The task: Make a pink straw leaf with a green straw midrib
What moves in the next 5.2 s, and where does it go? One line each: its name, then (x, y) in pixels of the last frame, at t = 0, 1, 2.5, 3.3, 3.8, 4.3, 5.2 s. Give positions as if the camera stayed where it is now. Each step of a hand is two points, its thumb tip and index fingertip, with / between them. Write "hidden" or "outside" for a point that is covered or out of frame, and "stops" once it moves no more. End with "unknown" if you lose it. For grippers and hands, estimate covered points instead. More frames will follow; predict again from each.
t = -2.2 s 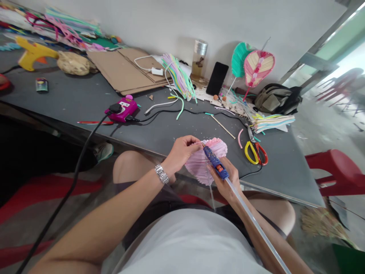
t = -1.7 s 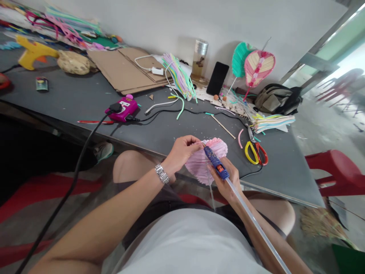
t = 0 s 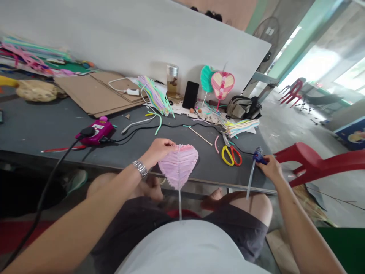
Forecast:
thin wooden stick: (201, 136) (194, 127) (187, 127) (190, 130) (184, 125) (178, 127) (184, 131)
left hand: (179, 148)/(176, 149) (182, 158)/(183, 157) stops

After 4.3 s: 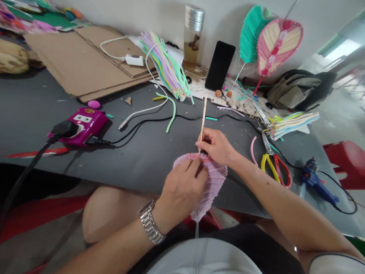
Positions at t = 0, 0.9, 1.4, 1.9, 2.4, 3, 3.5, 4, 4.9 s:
thin wooden stick: (202, 126) (215, 134) (223, 130) (219, 132) (230, 128) (213, 148) (230, 138) (231, 135) (226, 139)
right hand: (198, 144)/(201, 145) (201, 149)/(204, 155) (203, 147)/(205, 152) (202, 148)/(203, 154) (208, 143)/(211, 148) (206, 152)/(208, 158) (206, 149)/(206, 154) (207, 147)/(209, 150) (206, 151)/(207, 156)

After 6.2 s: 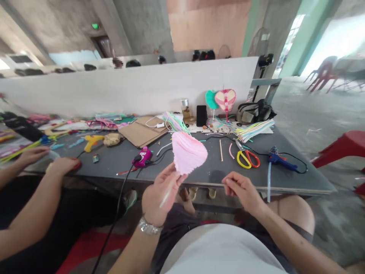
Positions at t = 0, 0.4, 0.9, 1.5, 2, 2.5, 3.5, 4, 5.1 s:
pink straw leaf: (188, 152) (225, 163) (219, 169) (217, 174) (204, 172) (201, 172) (199, 151) stops
left hand: (181, 171)/(182, 162) (219, 191)/(220, 179) (220, 191)/(219, 193) (225, 198)/(224, 196) (216, 194)/(214, 195) (214, 194)/(212, 193) (208, 166)/(207, 167) (209, 172)/(207, 171) (208, 172)/(207, 171)
right hand: (225, 177)/(225, 183) (242, 174)/(239, 178) (238, 178)/(237, 181) (232, 182)/(233, 185) (236, 185)/(233, 189) (229, 203)/(228, 195) (225, 168)/(225, 165) (226, 172)/(226, 164) (226, 167)/(224, 169)

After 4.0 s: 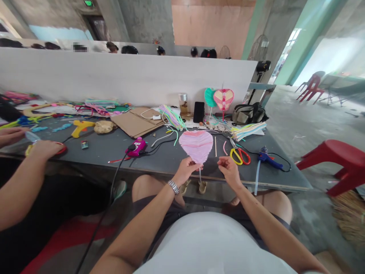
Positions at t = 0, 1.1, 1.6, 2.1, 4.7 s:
right hand: (219, 166)/(220, 159) (220, 161)/(217, 163) (213, 158)/(214, 166) (220, 153)/(219, 156) (279, 173)/(278, 180)

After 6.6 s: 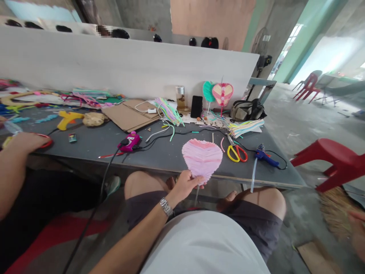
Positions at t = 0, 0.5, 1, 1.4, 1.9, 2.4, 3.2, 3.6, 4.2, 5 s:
pink straw leaf: (202, 158) (200, 160) (200, 160) (201, 162) (202, 163) (203, 166) (207, 168) (207, 169) (208, 170) (213, 171)
left hand: (206, 178)/(205, 183) (205, 181)/(205, 183) (207, 181)/(206, 184) (208, 183)/(207, 186) (201, 169)/(203, 163) (205, 170)/(204, 161) (209, 174)/(210, 169) (210, 175)/(210, 169) (212, 176)/(211, 171) (209, 158)/(208, 160)

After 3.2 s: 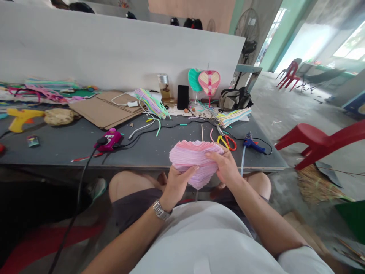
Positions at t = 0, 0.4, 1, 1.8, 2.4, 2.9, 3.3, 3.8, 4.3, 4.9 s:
pink straw leaf: (196, 161) (196, 162) (197, 163) (202, 163) (206, 165) (202, 163) (204, 165) (202, 159) (198, 157) (198, 157)
left hand: (199, 167)/(199, 162) (200, 168)/(200, 162) (201, 169)/(200, 164) (197, 151)/(196, 153) (201, 153)/(201, 156) (198, 147)/(196, 139) (198, 147)/(198, 141) (194, 143)/(189, 137) (195, 155)/(197, 152) (200, 162)/(197, 152)
right hand: (205, 154)/(206, 151) (205, 154)/(207, 152) (208, 154)/(215, 155) (211, 151)/(218, 154) (213, 153)/(219, 155) (220, 149)/(220, 144) (221, 149)/(222, 148) (224, 152)/(219, 153) (221, 157)/(219, 160) (221, 156)/(223, 160)

